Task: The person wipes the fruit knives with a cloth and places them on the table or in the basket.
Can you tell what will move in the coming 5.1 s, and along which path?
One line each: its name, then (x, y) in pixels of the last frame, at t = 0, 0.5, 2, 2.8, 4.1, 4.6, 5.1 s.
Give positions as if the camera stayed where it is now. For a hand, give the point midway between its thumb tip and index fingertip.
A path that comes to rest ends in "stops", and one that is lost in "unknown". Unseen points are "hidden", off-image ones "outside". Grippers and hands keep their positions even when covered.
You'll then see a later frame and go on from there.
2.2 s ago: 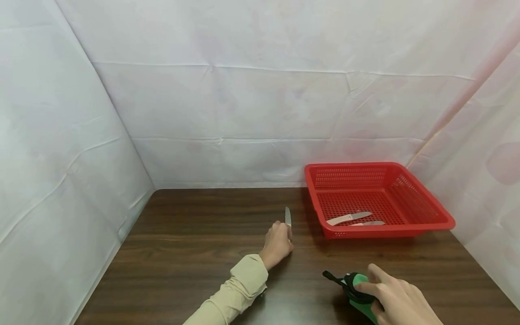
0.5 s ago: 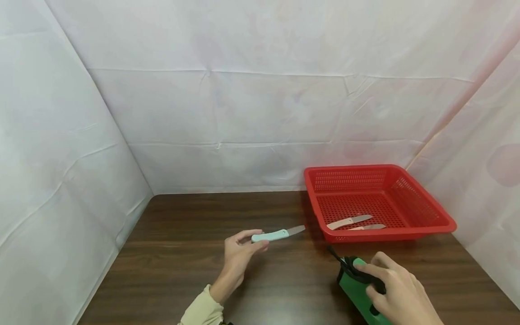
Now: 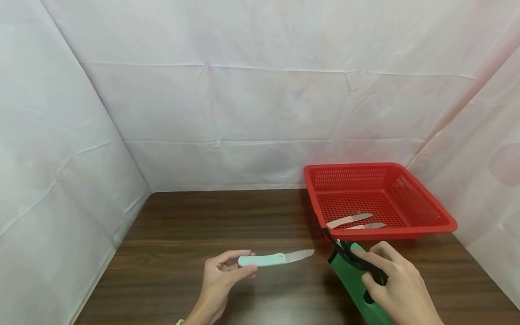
mint-handled fruit knife: (276, 259) (286, 280) (279, 284) (282, 284) (275, 285) stops
green cloth with black trim: (354, 275) (345, 276) (331, 274) (332, 265) (328, 274) (329, 274) (328, 265)
left hand: (251, 263) (258, 287) (246, 291) (249, 291) (240, 291) (237, 292) (241, 292)
right hand: (361, 267) (346, 269) (333, 293) (338, 281) (330, 294) (332, 294) (335, 281)

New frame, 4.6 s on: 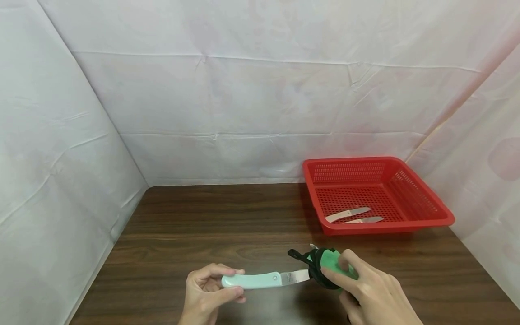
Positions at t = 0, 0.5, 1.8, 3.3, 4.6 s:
right hand: (330, 288) (333, 275) (317, 290) (325, 280) (326, 287)

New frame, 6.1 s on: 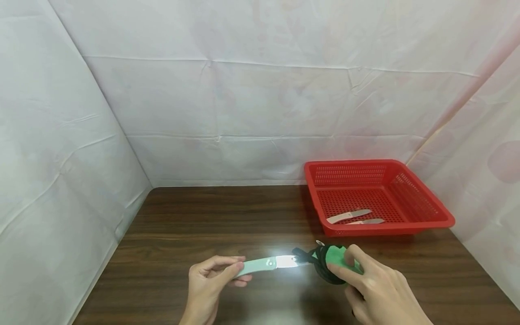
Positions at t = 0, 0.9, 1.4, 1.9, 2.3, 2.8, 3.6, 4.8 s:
mint-handled fruit knife: (270, 264) (280, 264) (282, 265) (278, 265) (271, 266) (266, 266) (279, 264) (269, 264)
green cloth with black trim: (335, 262) (324, 252) (313, 256) (317, 258) (327, 258) (332, 256) (318, 249) (320, 257)
left hand: (238, 269) (251, 271) (255, 273) (247, 274) (237, 276) (232, 276) (250, 273) (237, 273)
right hand: (339, 281) (328, 271) (313, 275) (319, 277) (330, 277) (336, 273) (321, 268) (323, 275)

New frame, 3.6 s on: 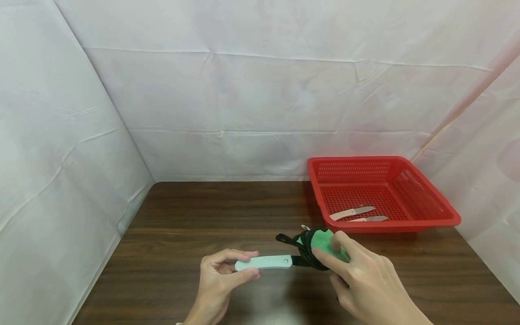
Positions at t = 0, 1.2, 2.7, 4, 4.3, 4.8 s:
mint-handled fruit knife: (281, 262) (271, 261) (281, 259) (264, 261) (263, 259) (269, 258)
left hand: (252, 270) (239, 270) (250, 268) (231, 271) (230, 270) (236, 268)

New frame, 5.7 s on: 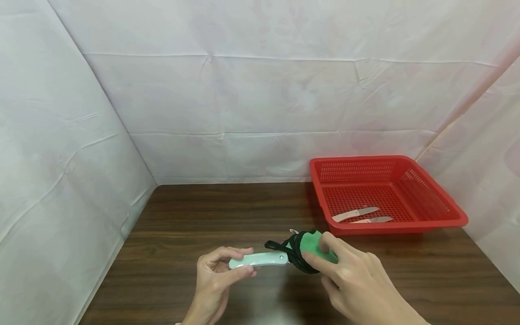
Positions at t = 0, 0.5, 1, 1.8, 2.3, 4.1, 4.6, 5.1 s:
mint-handled fruit knife: (276, 258) (274, 260) (272, 261) (264, 259) (265, 248) (318, 206) (336, 194) (347, 190)
green cloth with black trim: (310, 250) (309, 253) (315, 254) (326, 251) (335, 249) (385, 288) (396, 287) (401, 289)
left hand: (245, 268) (242, 269) (239, 270) (230, 268) (232, 259) (295, 210) (318, 197) (335, 193)
right hand: (314, 269) (312, 273) (316, 274) (330, 267) (345, 264) outside (411, 324) (412, 324)

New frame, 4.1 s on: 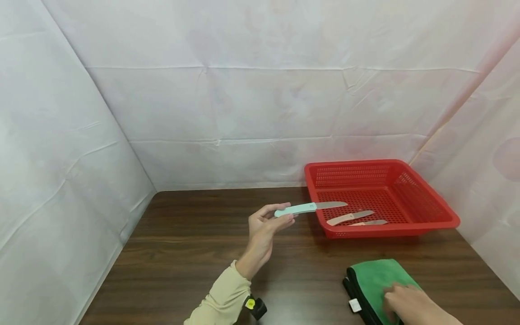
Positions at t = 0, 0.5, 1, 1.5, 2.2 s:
mint-handled fruit knife: (310, 208) (328, 197) (339, 193) (346, 194) (343, 203)
green cloth with black trim: (379, 289) (390, 288) (395, 289) stops
left hand: (288, 212) (311, 200) (327, 196) (338, 196) (334, 201)
right hand: outside (405, 324) outside outside outside

